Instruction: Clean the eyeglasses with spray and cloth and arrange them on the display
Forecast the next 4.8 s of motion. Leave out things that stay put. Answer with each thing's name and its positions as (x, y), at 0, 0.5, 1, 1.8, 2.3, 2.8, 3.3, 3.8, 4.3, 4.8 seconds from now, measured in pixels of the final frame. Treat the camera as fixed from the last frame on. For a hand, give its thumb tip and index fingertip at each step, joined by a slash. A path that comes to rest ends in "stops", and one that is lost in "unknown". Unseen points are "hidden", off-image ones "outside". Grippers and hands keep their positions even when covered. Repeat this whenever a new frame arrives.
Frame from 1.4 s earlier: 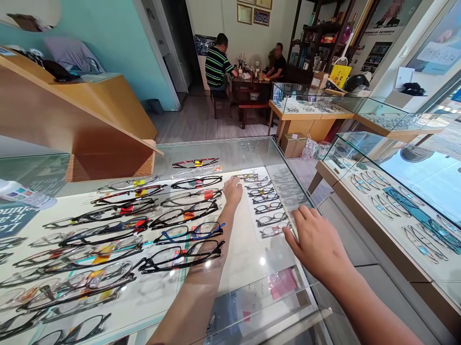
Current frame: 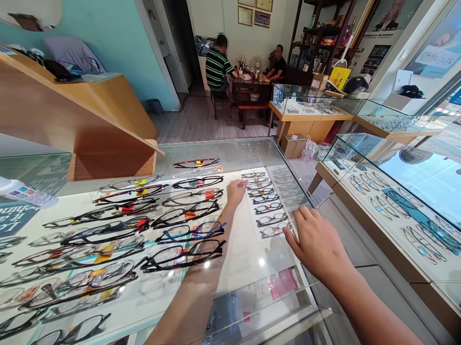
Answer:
left hand: (244, 184)/(248, 183) (245, 185)/(248, 184) (245, 185)/(244, 176) (245, 184)/(246, 178) (256, 194)/(259, 192) (256, 215)/(255, 213) (257, 213)/(257, 215) (258, 214)/(256, 218) (256, 203)/(255, 204) (255, 205)/(254, 208)
right hand: (287, 225)/(294, 230) (287, 225)/(293, 229) (287, 225)/(294, 229) (288, 225)/(294, 228) (293, 225)/(293, 223) (314, 214)/(319, 205) stops

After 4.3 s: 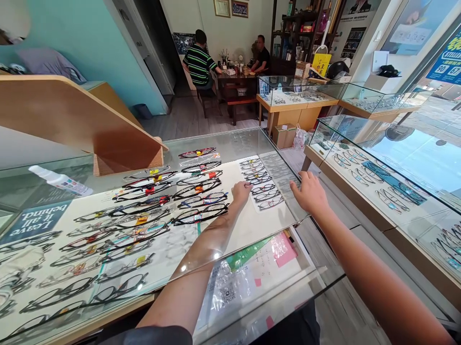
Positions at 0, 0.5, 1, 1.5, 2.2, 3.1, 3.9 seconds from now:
left hand: (252, 186)/(251, 187) (250, 187)/(250, 190) (251, 188)/(251, 189) (244, 180)/(244, 178) (246, 180)/(247, 183) (244, 174)/(245, 177) (239, 171)/(239, 171)

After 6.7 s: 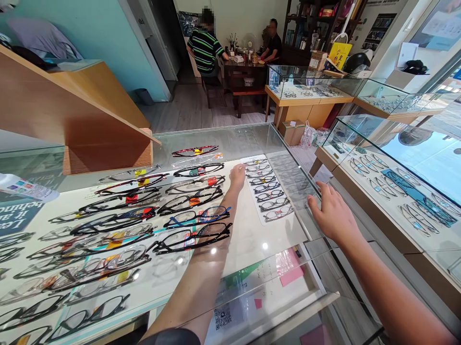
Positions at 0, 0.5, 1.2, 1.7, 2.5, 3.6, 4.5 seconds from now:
black eyeglasses with blue lens sticker: (193, 238) (193, 238) (193, 238) (175, 262) (227, 260) (229, 269) (229, 269)
blue-framed eyeglasses: (197, 217) (197, 217) (197, 217) (178, 236) (228, 248) (233, 235) (230, 235)
right hand: (310, 195)/(315, 185) (315, 195)/(320, 184) (204, 236)/(207, 233) (192, 257)/(195, 254) (237, 255)/(237, 256) (241, 253)/(242, 251) (233, 230)/(234, 230)

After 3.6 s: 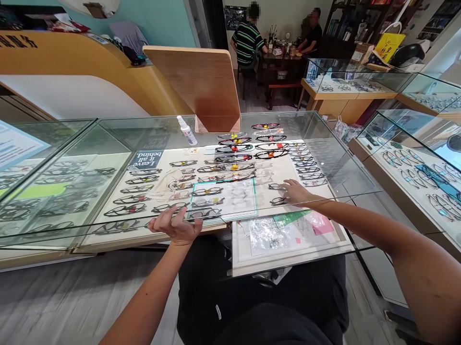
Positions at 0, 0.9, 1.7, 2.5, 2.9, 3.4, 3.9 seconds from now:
right hand: (284, 201)/(284, 201) (279, 186)/(278, 188) (283, 201)/(285, 202) (283, 201)/(284, 203) (282, 194)/(281, 196) (281, 202)/(281, 202) (275, 167)/(283, 174)

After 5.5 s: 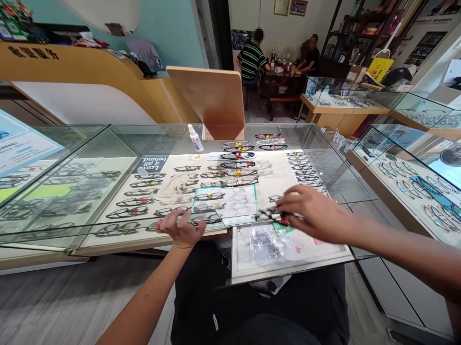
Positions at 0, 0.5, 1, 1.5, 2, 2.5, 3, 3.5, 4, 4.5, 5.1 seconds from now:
black eyeglasses with orange tag: (276, 218) (278, 206) (277, 184) stops
dark eyeglasses with red tag: (278, 211) (279, 201) (277, 179) stops
right hand: (284, 217)/(275, 219) (281, 209)/(280, 208) (279, 184)/(278, 182) (280, 183)/(279, 182) (280, 185)/(279, 186) (279, 186)/(279, 187) (279, 181)/(276, 180) (272, 219)/(272, 218) (278, 159)/(276, 160) (273, 147)/(271, 146) (278, 154)/(271, 149)

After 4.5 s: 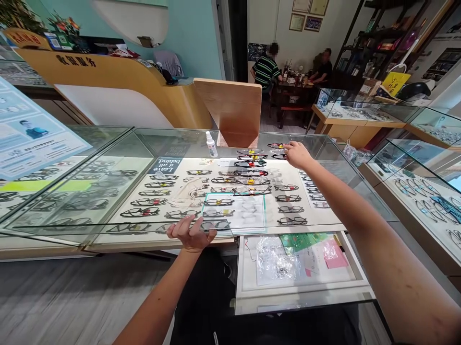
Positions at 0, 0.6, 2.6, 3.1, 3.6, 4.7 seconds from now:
black oval-framed eyeglasses: (284, 156) (286, 162) (283, 178) stops
right hand: (286, 156)/(284, 155) (295, 165)/(287, 159) (285, 179)/(282, 177) (271, 195)/(274, 199) (278, 242)/(283, 245) (285, 149)/(281, 143)

